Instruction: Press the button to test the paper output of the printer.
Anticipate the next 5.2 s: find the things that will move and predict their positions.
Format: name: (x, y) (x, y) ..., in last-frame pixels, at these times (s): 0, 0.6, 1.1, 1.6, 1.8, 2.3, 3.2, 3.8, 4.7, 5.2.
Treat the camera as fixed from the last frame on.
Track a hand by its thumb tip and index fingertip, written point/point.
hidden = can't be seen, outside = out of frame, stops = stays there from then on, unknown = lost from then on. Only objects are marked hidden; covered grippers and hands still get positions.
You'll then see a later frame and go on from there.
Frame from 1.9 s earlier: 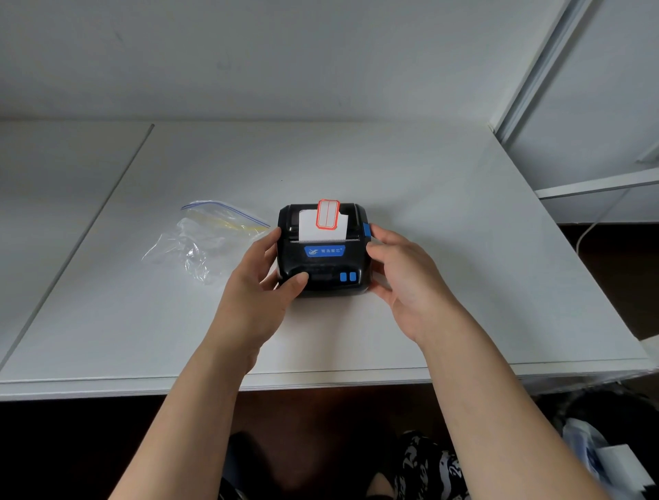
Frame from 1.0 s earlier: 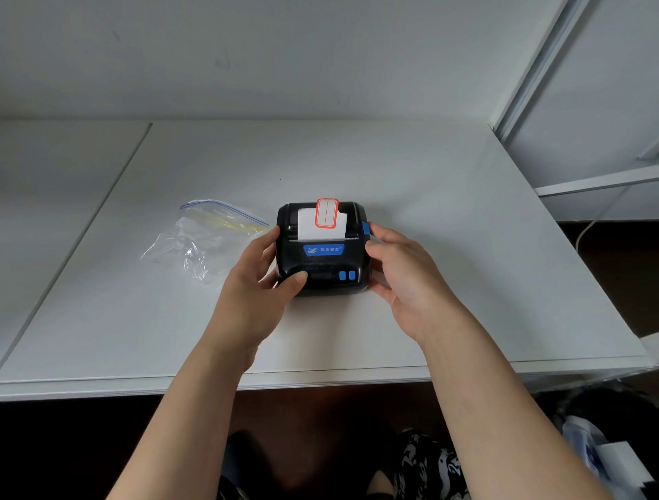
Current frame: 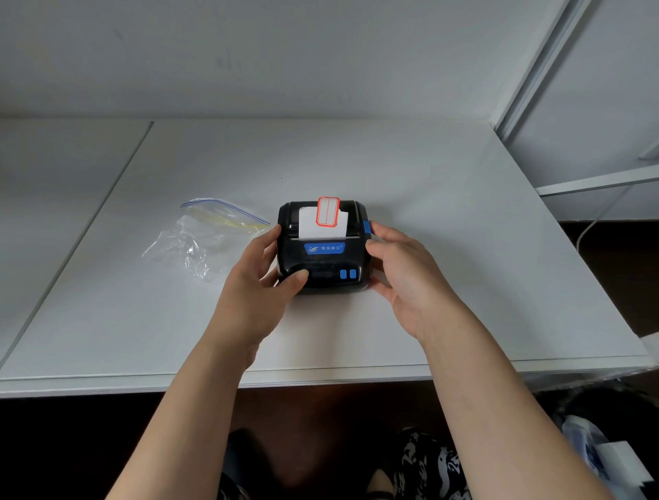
left hand: (302, 275)/(284, 223) (301, 274)/(283, 222) (302, 278)/(285, 222) (304, 291)/(286, 222) stops
right hand: (367, 248)/(353, 228) (365, 247)/(353, 226) (367, 245)/(350, 221) (367, 248)/(350, 226) (368, 250)/(351, 226) (367, 282)/(355, 222) (351, 268)/(351, 222) (350, 262)/(350, 220) (351, 262)/(354, 222) (346, 280)/(356, 223)

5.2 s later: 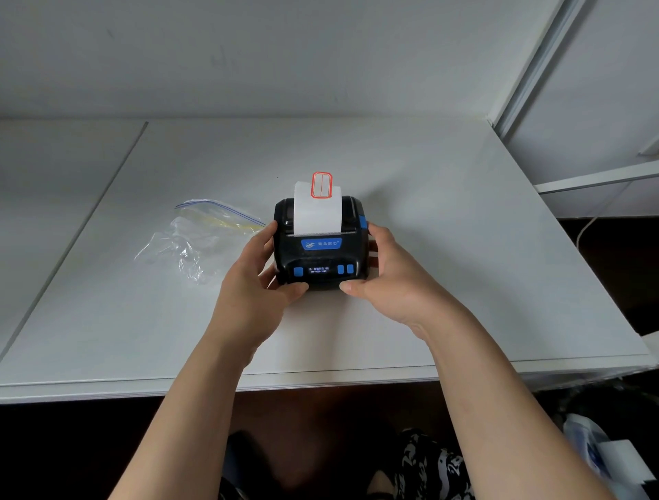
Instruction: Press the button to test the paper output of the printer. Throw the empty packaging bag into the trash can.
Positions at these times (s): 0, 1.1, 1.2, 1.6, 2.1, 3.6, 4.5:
left hand: (301, 287)/(280, 221) (301, 287)/(281, 220) (301, 287)/(281, 220) (299, 288)/(280, 220) (301, 289)/(280, 220) (158, 284)/(166, 267) (137, 309)/(143, 286)
right hand: (342, 281)/(353, 223) (342, 280)/(354, 223) (342, 280)/(354, 223) (341, 279)/(353, 223) (342, 281)/(354, 223) (381, 228)/(364, 199) (198, 291)/(177, 272)

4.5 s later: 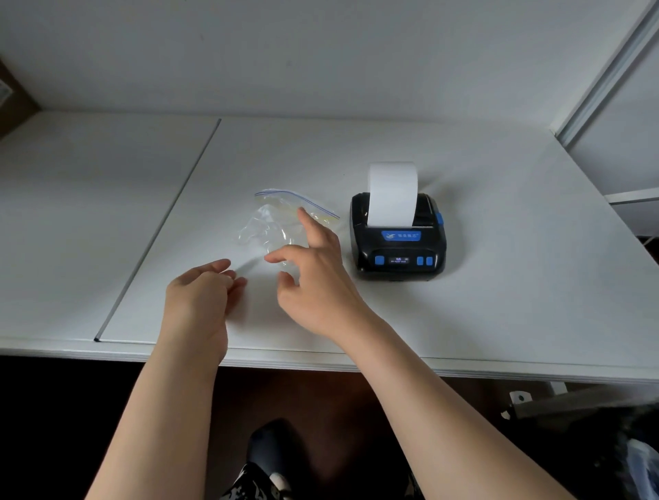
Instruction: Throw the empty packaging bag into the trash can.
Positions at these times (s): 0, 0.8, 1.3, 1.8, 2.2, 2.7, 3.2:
clear plastic zip bag: (283, 222) (335, 229) (565, 292) outside outside outside outside
left hand: (227, 284)/(233, 263) (288, 220)/(281, 199) (655, 337)/(634, 251) outside outside outside outside
right hand: (286, 271)/(265, 252) (393, 264)/(368, 240) (605, 336)/outside outside outside outside outside

